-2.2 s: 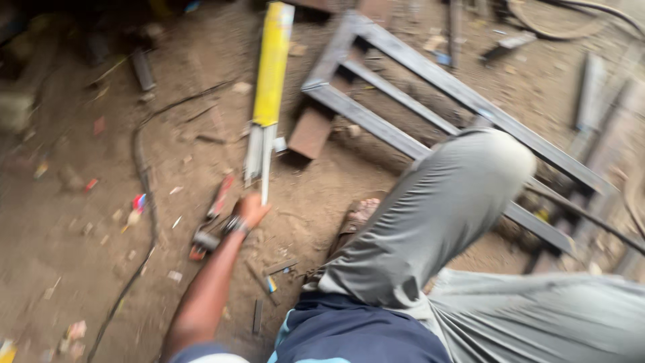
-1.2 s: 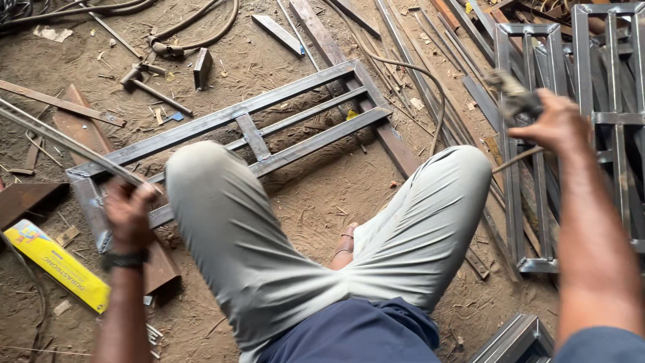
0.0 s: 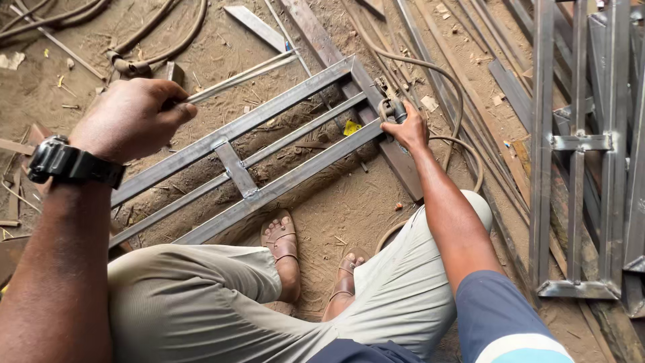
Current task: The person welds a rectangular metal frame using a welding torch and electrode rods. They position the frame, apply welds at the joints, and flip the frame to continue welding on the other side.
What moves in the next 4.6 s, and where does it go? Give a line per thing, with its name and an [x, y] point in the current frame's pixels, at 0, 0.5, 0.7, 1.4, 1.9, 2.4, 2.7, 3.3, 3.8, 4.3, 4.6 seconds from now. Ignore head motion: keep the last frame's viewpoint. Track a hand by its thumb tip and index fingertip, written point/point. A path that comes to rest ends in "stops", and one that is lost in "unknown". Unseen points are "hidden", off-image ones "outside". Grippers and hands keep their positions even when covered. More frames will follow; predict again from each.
bunch of welding rods: [240, 78] [268, 108] [267, 116] [261, 132] [260, 133] [259, 135] [258, 135] [257, 136] [257, 137] stops
left hand: [195, 111]/[187, 109] [218, 126]/[212, 124] [214, 132]/[211, 131] [211, 144]/[209, 140] [210, 143]/[206, 142] [210, 146]/[206, 142] [208, 144]/[205, 142] [208, 148]/[207, 141] stops

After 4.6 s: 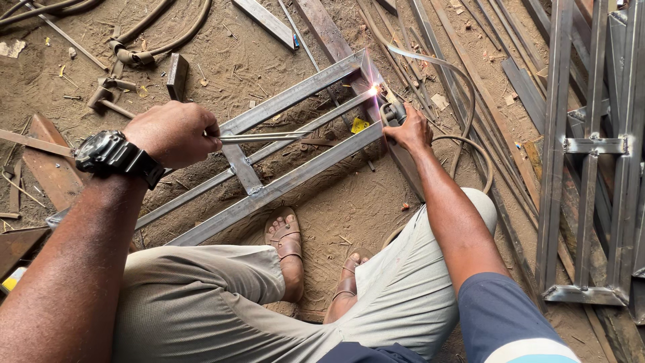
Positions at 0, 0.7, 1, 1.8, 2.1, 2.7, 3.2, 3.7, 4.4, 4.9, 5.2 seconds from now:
electrode holder (welding torch): [392, 109] [393, 109] [392, 109] [392, 110] [402, 97] [478, 94] [378, 130] [389, 128] [398, 136] [400, 141] [452, 120]
bunch of welding rods: [262, 137] [263, 138] [262, 138] [262, 140] [262, 137] [282, 129] [327, 136] [312, 101] [325, 118] [306, 108] [246, 94]
single welding rod: hidden hidden hidden hidden hidden hidden hidden hidden [335, 99] [322, 91] [417, 64]
left hand: [214, 145]/[213, 140] [217, 146]/[214, 140] [214, 147]/[212, 140] [217, 148]/[213, 140] [217, 145]/[212, 139] [237, 125]/[229, 132] [293, 113]/[285, 124] [265, 89]/[256, 104] [286, 102]/[266, 103] [267, 95]/[251, 91] [207, 98]/[190, 94]
right hand: [382, 129]/[408, 101] [381, 129]/[407, 102] [384, 130]/[408, 102] [385, 131]/[408, 102] [394, 115]/[414, 101] [460, 116]/[470, 98] [374, 145]/[394, 139] [382, 150]/[400, 142] [389, 143]/[393, 148] [403, 160]/[394, 150] [450, 132]/[438, 122]

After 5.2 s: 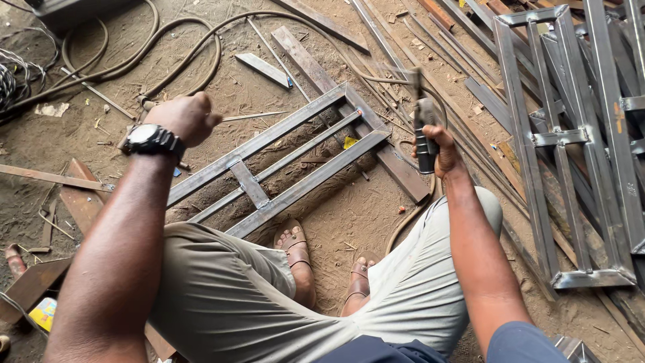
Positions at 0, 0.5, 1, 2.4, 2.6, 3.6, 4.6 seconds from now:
electrode holder (welding torch): [424, 121] [398, 116] [395, 123] [394, 121] [397, 121] [390, 122] [389, 122]
bunch of welding rods: [252, 116] [255, 143] [265, 161] [266, 167] [264, 167] [272, 173] [271, 176]
single welding rod: [387, 81] [367, 86] [362, 89] stops
left hand: [222, 120]/[208, 119] [223, 145]/[227, 147] [247, 150]/[243, 155] [249, 150]/[239, 152] [246, 146]/[238, 150] [259, 151]/[258, 159] [259, 154]/[255, 161]
right hand: [423, 129]/[414, 126] [387, 144]/[420, 111] [384, 152]/[413, 111] [378, 148]/[410, 120] [379, 147]/[410, 120] [375, 148]/[408, 117] [375, 149]/[405, 119]

